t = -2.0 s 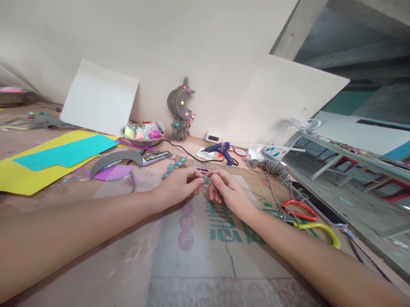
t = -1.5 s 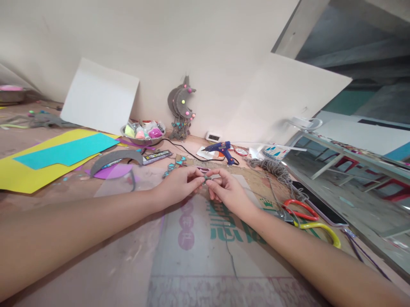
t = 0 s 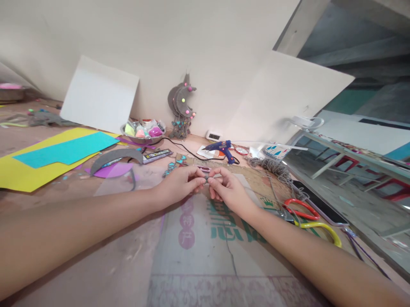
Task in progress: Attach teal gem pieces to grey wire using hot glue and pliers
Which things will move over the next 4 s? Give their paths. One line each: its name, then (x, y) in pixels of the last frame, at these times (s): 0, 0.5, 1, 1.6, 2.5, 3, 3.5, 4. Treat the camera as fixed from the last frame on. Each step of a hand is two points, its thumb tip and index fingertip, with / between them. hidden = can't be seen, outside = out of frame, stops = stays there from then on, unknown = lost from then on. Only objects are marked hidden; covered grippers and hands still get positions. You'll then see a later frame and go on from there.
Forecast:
right hand: (207, 178)/(210, 178) (206, 181)/(207, 178) (208, 178)/(209, 185) (214, 173)/(211, 172) (216, 171)/(212, 169) (209, 179)/(208, 183) (208, 179)/(207, 183) (215, 172)/(209, 170)

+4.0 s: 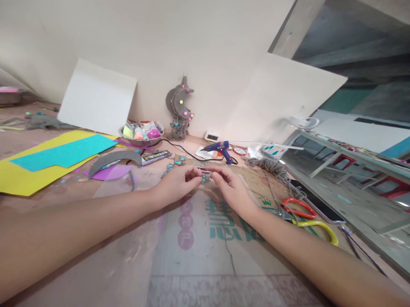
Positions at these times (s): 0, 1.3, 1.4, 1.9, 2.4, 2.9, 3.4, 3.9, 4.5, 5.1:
blue hot glue gun: (219, 148) (219, 148) (219, 148) (226, 147) (247, 178) (242, 185) (239, 186) stops
right hand: (213, 173)/(207, 170) (235, 160)/(234, 155) (231, 161)/(231, 152) (222, 154)/(224, 157) (236, 184)/(231, 184) (233, 191)/(237, 194) (230, 192)/(232, 194) stops

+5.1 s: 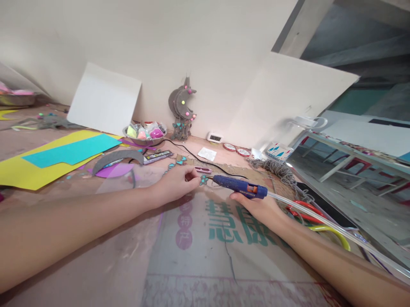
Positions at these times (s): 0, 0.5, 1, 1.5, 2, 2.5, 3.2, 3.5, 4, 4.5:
blue hot glue gun: (240, 186) (239, 186) (239, 185) (239, 186) (263, 162) (224, 143) (224, 148) stops
left hand: (199, 181)/(196, 184) (199, 181)/(197, 184) (200, 180)/(197, 184) (200, 181)/(197, 184) (201, 178)/(197, 182) (201, 179)/(197, 183) (204, 178)/(200, 184) (203, 177)/(200, 183) (204, 180)/(204, 178) (202, 181)/(200, 185)
right hand: (231, 193)/(234, 195) (231, 192)/(230, 189) (231, 192)/(230, 189) (230, 191)/(229, 186) (256, 166)/(244, 177) (221, 148)/(224, 150) (223, 166)/(217, 161) (209, 183)/(205, 164) (208, 182)/(210, 187) (212, 180)/(205, 170)

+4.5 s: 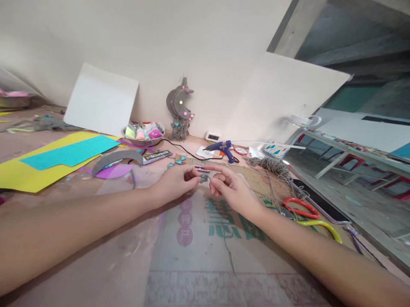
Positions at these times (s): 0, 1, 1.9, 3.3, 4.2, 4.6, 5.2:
right hand: (211, 178)/(204, 169) (210, 176)/(206, 177) (206, 178)/(207, 180) stops

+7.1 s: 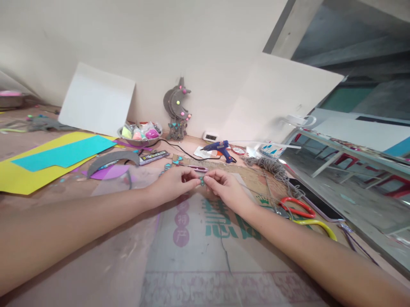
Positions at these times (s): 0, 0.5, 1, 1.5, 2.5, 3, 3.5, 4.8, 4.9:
right hand: (204, 177)/(205, 181) (203, 180)/(204, 182) (203, 180)/(205, 182) (204, 179)/(204, 180) (203, 180)/(204, 181) (206, 176)/(203, 175) (207, 178)/(203, 176) (209, 179)/(206, 174) (211, 178)/(205, 171)

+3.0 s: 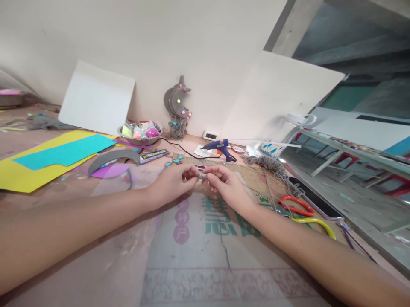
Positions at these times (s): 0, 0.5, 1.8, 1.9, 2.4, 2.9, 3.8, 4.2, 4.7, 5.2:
grey twine ornament with teal gems: (202, 177) (202, 179) (202, 176) (203, 177) (200, 171) (198, 169) (200, 171) (200, 172) stops
small pink-handled snips: (201, 167) (201, 167) (203, 170) (203, 169) (224, 151) (211, 169) (209, 170) stops
left hand: (196, 179)/(199, 180) (195, 177)/(200, 178) (198, 178)/(196, 183) (198, 178)/(196, 183) (196, 174)/(194, 179) (195, 170)/(192, 175) (197, 173)/(194, 178) stops
right hand: (206, 174)/(203, 173) (207, 176)/(203, 175) (209, 178)/(206, 172) (211, 177)/(205, 170) (228, 158)/(224, 154) (216, 174)/(212, 163) (214, 177)/(208, 165) stops

